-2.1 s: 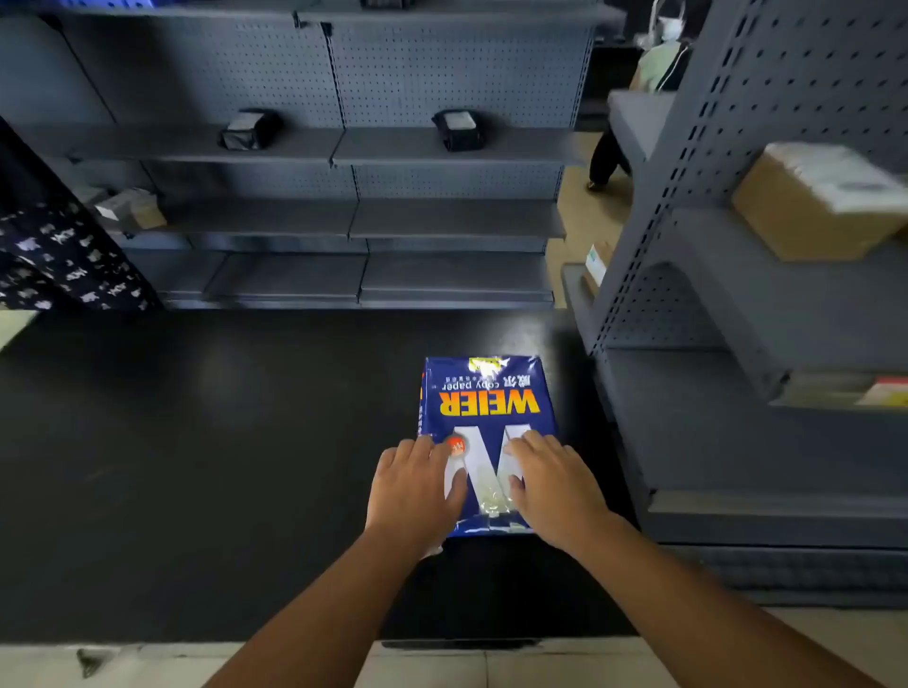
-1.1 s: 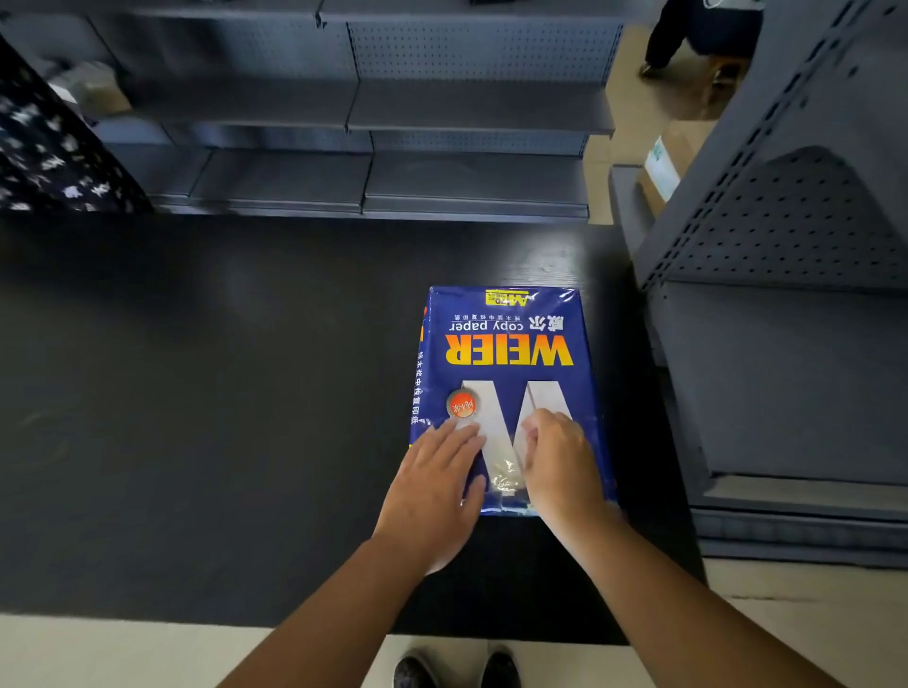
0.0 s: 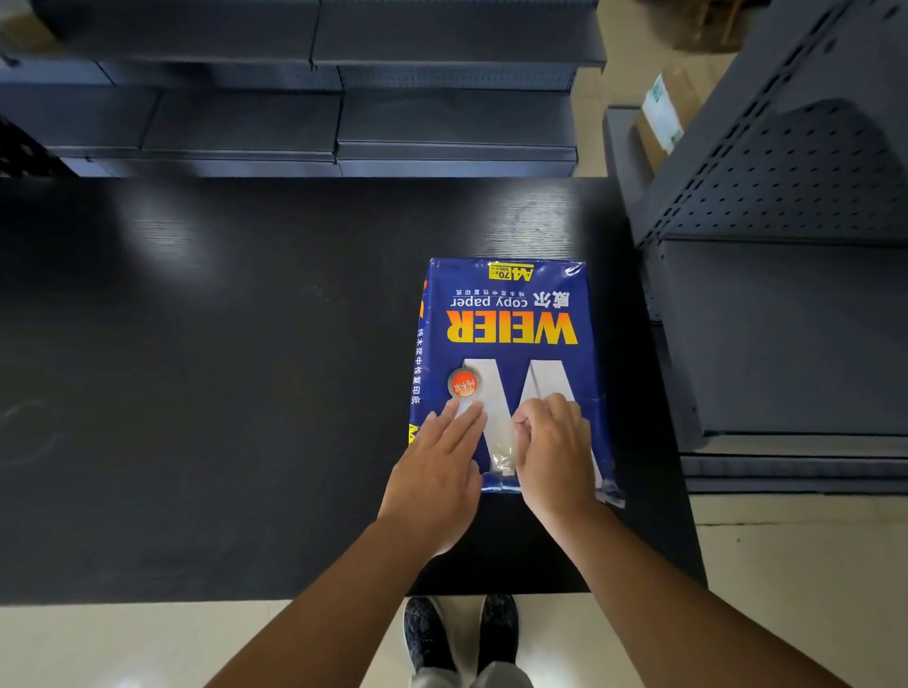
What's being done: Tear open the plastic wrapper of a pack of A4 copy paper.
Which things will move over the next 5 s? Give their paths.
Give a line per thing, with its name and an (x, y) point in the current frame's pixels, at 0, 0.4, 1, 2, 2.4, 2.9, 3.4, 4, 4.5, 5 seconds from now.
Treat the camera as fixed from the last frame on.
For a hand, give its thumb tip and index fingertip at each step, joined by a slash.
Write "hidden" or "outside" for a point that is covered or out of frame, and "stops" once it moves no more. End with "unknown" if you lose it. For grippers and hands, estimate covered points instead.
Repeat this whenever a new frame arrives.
blue copy paper pack wrapper: (509, 372) (510, 373) (509, 373) (516, 387) (513, 388) (513, 388) (513, 389) (532, 414) stops
left hand: (482, 456)/(484, 404) (485, 456)/(484, 401) (483, 467)/(484, 411) (475, 479)/(465, 425) (475, 494)/(448, 429) (473, 506)/(437, 438) (468, 513)/(439, 447) (447, 547)/(417, 508) (489, 560)/(491, 518) (515, 586)/(531, 559)
right hand: (521, 431)/(521, 426) (523, 453)/(524, 454) (512, 487)/(522, 479) (583, 520)/(569, 517) (588, 514)/(597, 496) (580, 491)/(588, 494) (578, 479)/(576, 489) (601, 513)/(589, 505) (560, 555)/(599, 532) (593, 558)/(597, 532)

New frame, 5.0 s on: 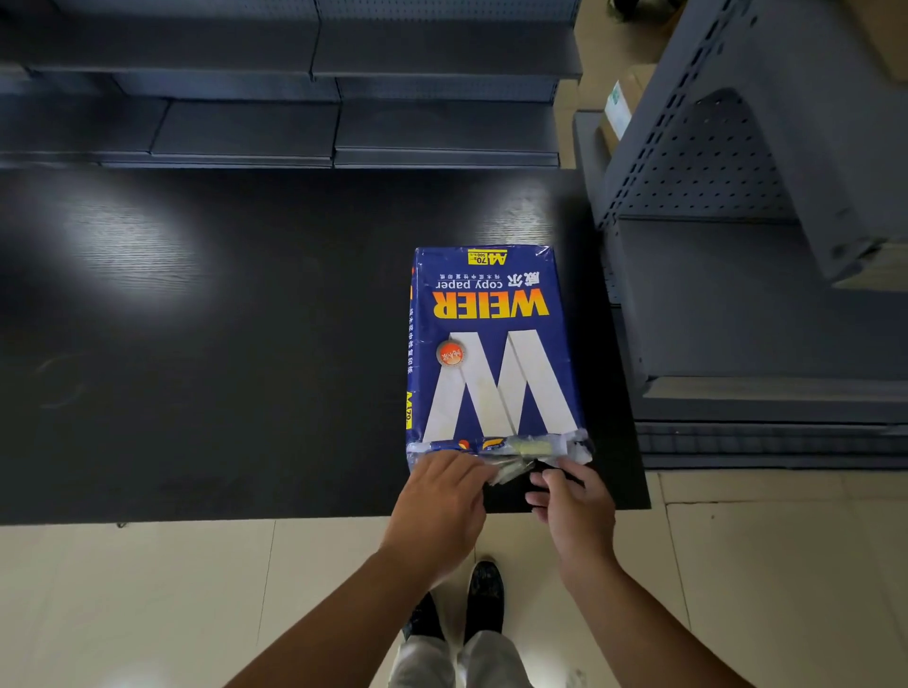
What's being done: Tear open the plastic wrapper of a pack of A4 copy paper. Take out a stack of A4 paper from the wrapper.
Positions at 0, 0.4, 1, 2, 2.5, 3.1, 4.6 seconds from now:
stack of white A4 paper: hidden hidden hidden (482, 468) (494, 492) (507, 519) outside
left hand: (479, 491)/(494, 471) (489, 503)/(491, 468) (489, 485)/(493, 482) (479, 542)/(495, 490) (437, 545)/(448, 534) (433, 528)/(418, 487) outside
right hand: (549, 477)/(554, 458) (573, 447)/(564, 437) (554, 450)/(563, 446) (543, 448)/(549, 460) (569, 501)/(578, 511) (571, 484)/(569, 460) outside

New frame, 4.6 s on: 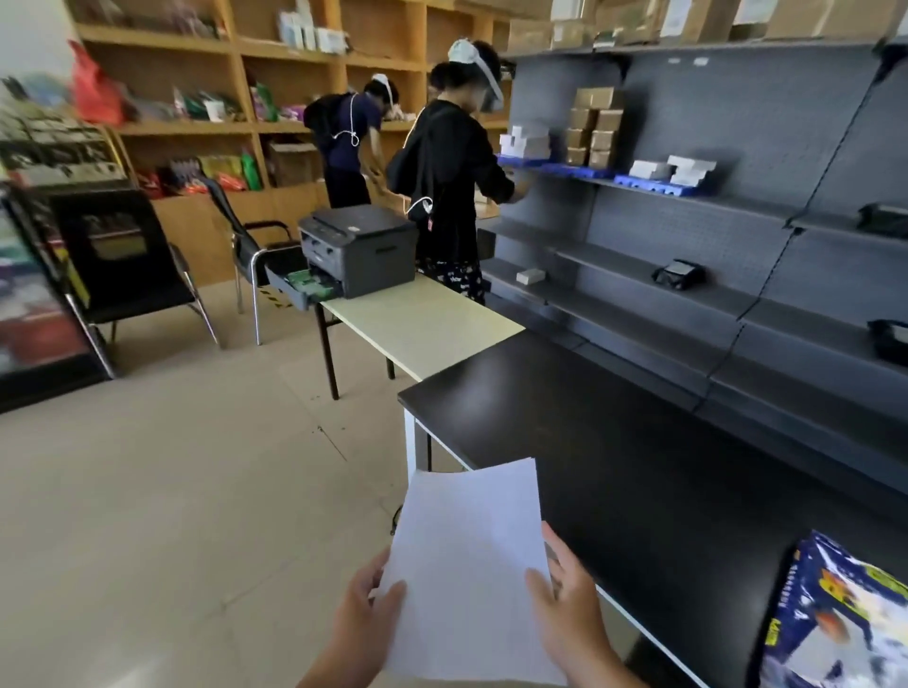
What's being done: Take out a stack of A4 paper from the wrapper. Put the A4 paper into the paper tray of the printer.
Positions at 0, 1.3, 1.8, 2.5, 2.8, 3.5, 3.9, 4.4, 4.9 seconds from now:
stack of white A4 paper: (470, 570) (235, 286) (246, 247) (239, 226) (241, 220) (268, 227) (269, 229) (272, 225) (282, 226)
left hand: (396, 598)/(410, 561) (220, 335)/(215, 319) (225, 287)/(222, 280) (237, 259)/(241, 251) (249, 257)/(254, 247) (271, 266)/(280, 266) (272, 265)/(281, 262) (278, 263)/(287, 260) (279, 263)/(287, 264)
right hand: (534, 578)/(535, 526) (300, 327)/(303, 309) (289, 288)/(296, 278) (280, 274)/(294, 272) (284, 275)/(298, 273) (295, 290)/(304, 292) (298, 292)/(310, 298) (302, 285)/(318, 287) (319, 282)/(332, 285)

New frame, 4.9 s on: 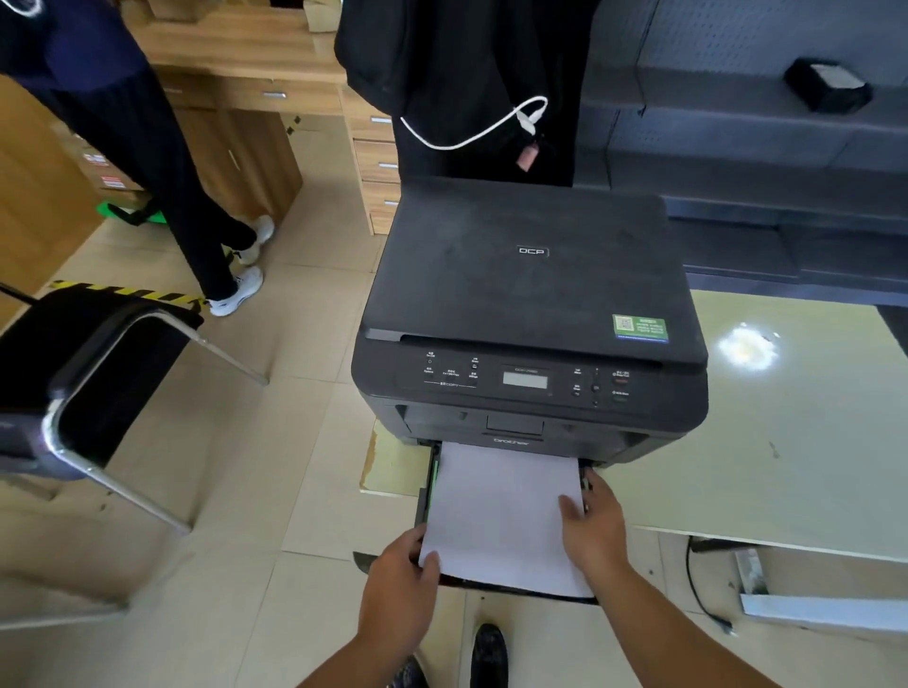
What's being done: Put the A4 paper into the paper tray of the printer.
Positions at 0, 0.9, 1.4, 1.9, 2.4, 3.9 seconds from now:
stack of white A4 paper: (506, 518) (514, 486) stops
printer paper tray: (497, 584) (497, 584) (497, 584) (497, 584) (497, 584) (507, 487)
left hand: (434, 553)/(437, 525) (441, 514)/(439, 493) (446, 513)/(433, 483) (446, 504)/(437, 484) (443, 516)/(438, 488) (463, 553)/(472, 506)
right hand: (562, 500)/(580, 474) (574, 532)/(590, 523) (587, 525)/(587, 531) (583, 527)/(582, 528) (581, 522)/(586, 524) (540, 560)/(535, 523)

